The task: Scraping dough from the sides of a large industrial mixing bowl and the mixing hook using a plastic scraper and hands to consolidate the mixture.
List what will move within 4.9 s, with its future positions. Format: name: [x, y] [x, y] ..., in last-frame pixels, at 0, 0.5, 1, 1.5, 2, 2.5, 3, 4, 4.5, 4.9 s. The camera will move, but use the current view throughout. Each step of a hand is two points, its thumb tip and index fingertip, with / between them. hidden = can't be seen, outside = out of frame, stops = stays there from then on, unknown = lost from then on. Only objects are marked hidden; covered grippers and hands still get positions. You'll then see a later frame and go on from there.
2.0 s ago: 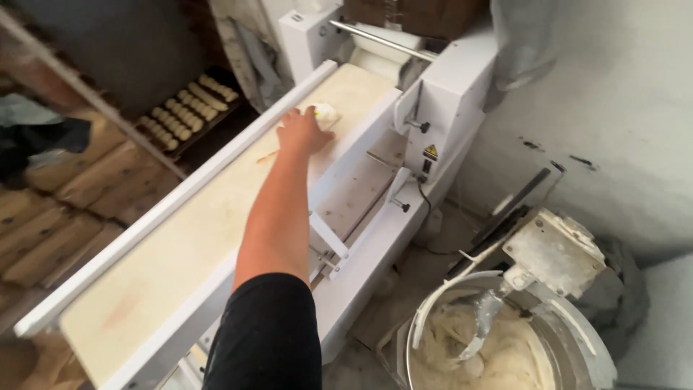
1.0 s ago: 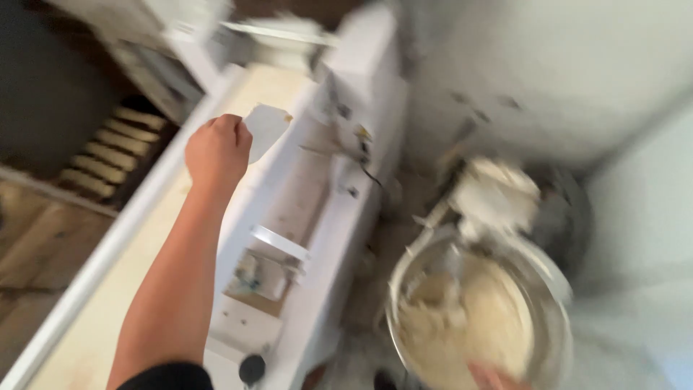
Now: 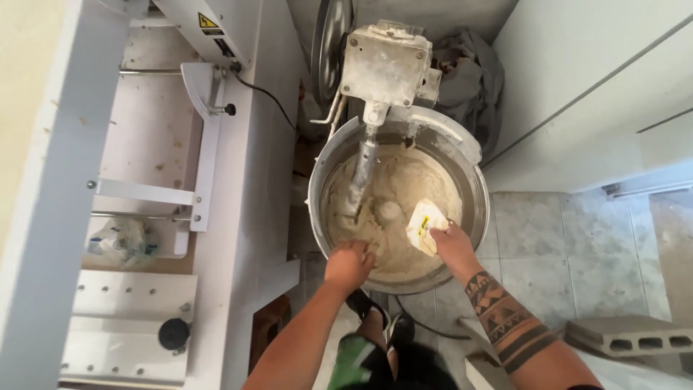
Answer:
white plastic dough scraper: [427, 226] [433, 208] [423, 217] [413, 226] [405, 233] [419, 206] [407, 254] [399, 254] [429, 212] [414, 216]
mass of pale dough: [392, 217] [392, 217] [393, 218] [395, 213] [391, 217] [392, 219] [389, 221] stops
left hand: [374, 257]/[367, 249] [372, 257]/[361, 256] [390, 157]/[380, 156] [395, 93]/[383, 82] [389, 85]/[383, 85] [387, 84]/[382, 86] stops
right hand: [428, 230]/[441, 224] [437, 214]/[439, 207] [428, 213]/[427, 210] [441, 201]/[439, 201] [414, 239]/[417, 245] [426, 209]/[431, 212] [408, 254]/[412, 255] [392, 250]/[395, 256] [437, 217]/[442, 222] [409, 245]/[412, 250]

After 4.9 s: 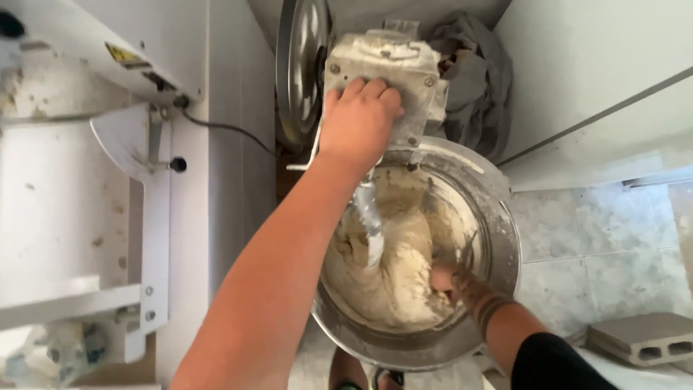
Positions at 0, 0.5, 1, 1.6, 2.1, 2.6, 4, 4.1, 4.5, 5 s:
white plastic dough scraper: [423, 244] [400, 256] [436, 253] [380, 276] [429, 223] hidden hidden hidden [381, 289] [433, 234]
mass of pale dough: [395, 269] [390, 267] [400, 262] [379, 250] [402, 262] [388, 270] [390, 278] [390, 280] [375, 260] [387, 267]
left hand: [394, 108]/[385, 115] [393, 105]/[385, 109] [400, 100]/[393, 102] [398, 105]/[392, 106] [406, 100]/[395, 101] [406, 100]/[399, 104] [399, 103]/[394, 106] [396, 102]/[395, 106] [400, 107]/[390, 109] [401, 105]/[391, 105]
right hand: [419, 275]/[422, 281] [409, 259]/[409, 263] [444, 267]/[445, 264] [382, 270]/[383, 281] [451, 234]/[452, 238] [433, 287]/[433, 283] [427, 297]/[431, 300] [414, 305]/[415, 306] [385, 278]/[384, 285] [450, 244]/[452, 247]

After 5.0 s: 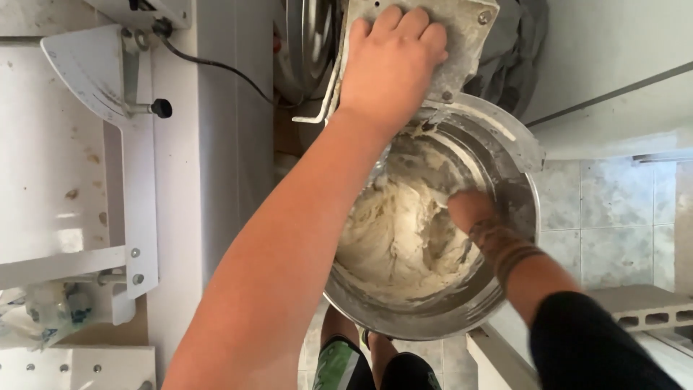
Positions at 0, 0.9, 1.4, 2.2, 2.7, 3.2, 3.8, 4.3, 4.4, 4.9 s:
white plastic dough scraper: [441, 202] [382, 251] [445, 205] [418, 220] [398, 231] [437, 224] [379, 254] [462, 196] [449, 201] [434, 211]
mass of pale dough: [390, 233] [387, 218] [401, 238] [388, 237] [384, 230] [396, 241] [381, 224] [386, 229] [386, 230] [384, 238]
left hand: [437, 52]/[425, 51] [432, 52]/[425, 51] [439, 46]/[427, 50] [407, 58]/[430, 50] [441, 46]/[432, 46] [433, 43]/[431, 47] [443, 46]/[434, 42] stops
right hand: [459, 213]/[460, 216] [380, 237]/[373, 245] [458, 212]/[461, 206] [391, 284]/[376, 268] [406, 233]/[410, 238] [444, 249]/[442, 251] [377, 240]/[370, 249] [467, 207]/[469, 196] [467, 212]/[463, 212] [384, 261]/[382, 249]

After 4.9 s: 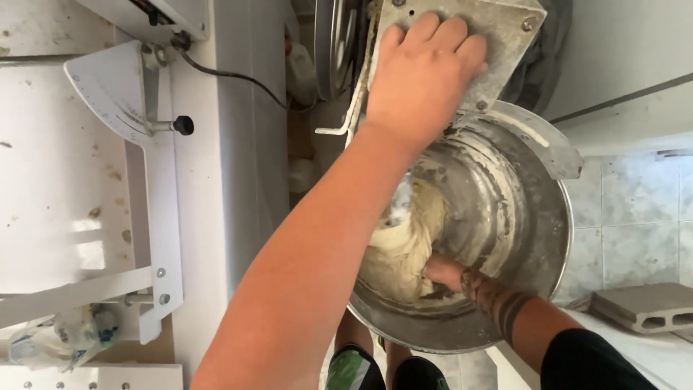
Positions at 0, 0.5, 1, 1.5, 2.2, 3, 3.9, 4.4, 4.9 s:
white plastic dough scraper: [454, 213] [439, 225] [458, 211] [418, 253] [423, 264] hidden [412, 275] [484, 171] [463, 187]
left hand: [475, 56]/[464, 56] [475, 55]/[461, 55] [474, 54]/[461, 50] [478, 49]/[469, 45] [475, 51]/[462, 55] [469, 47]/[458, 48] [477, 55]/[466, 54] [477, 50]/[467, 42] [472, 41]/[471, 43]
right hand: [404, 265]/[400, 251] [445, 236]/[445, 242] [470, 227]/[473, 231] [416, 252]/[414, 256] [420, 260]/[417, 260] [452, 254]/[458, 263] [408, 262]/[405, 265] [479, 189]/[500, 180] [444, 260]/[445, 258]

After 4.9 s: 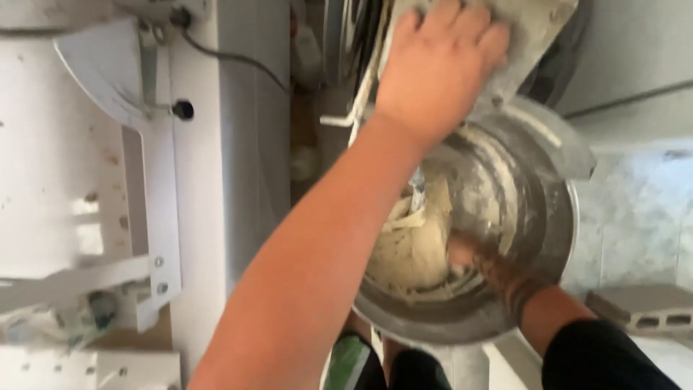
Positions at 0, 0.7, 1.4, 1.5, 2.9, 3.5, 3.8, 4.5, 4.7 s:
white plastic dough scraper: [466, 189] [440, 205] [416, 264] [413, 267] [428, 273] [481, 191] [459, 249] [425, 217] [465, 191]
mass of pale dough: [412, 241] [397, 246] [399, 239] [398, 240] [400, 254] [402, 240] [403, 235] [395, 236] [400, 241]
left hand: [490, 45]/[489, 47] [495, 55]/[483, 47] [460, 61]/[475, 59] [464, 57]/[474, 59] [474, 45]/[477, 53] [490, 65]/[478, 58] [477, 52]/[468, 67] [494, 60]/[475, 62] [492, 57]/[479, 56]
right hand: [442, 261]/[443, 258] [445, 219]/[442, 218] [410, 274]/[408, 273] [406, 268]/[402, 270] [411, 258]/[407, 261] [485, 212]/[483, 213] [456, 249]/[460, 253] [430, 213]/[433, 227] [480, 212]/[470, 209]

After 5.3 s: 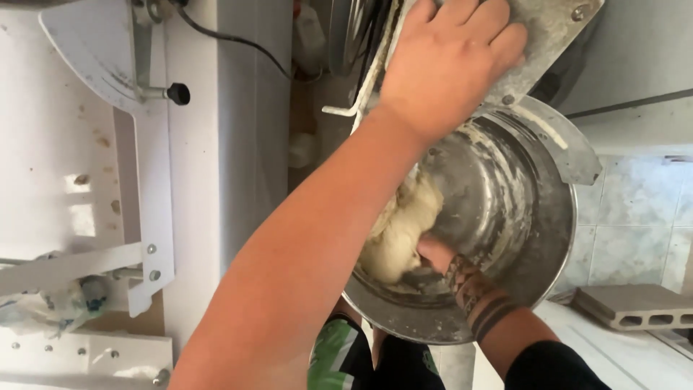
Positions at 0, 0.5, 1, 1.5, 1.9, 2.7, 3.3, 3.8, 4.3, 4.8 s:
white plastic dough scraper: [419, 255] [463, 190] [438, 258] [431, 237] [479, 217] [412, 243] [465, 236] [416, 256] [498, 203] hidden
mass of pale dough: [398, 230] [395, 225] [401, 227] [395, 235] [394, 231] [395, 234] [404, 231] [396, 232] [393, 229] [383, 208]
right hand: [412, 239]/[406, 241] [477, 200]/[485, 197] [438, 261]/[433, 257] [426, 222]/[429, 235] [479, 217]/[485, 212] [415, 238]/[416, 235] [470, 240]/[472, 244] [407, 237]/[404, 240] [481, 234]/[489, 223] [423, 228]/[428, 224]

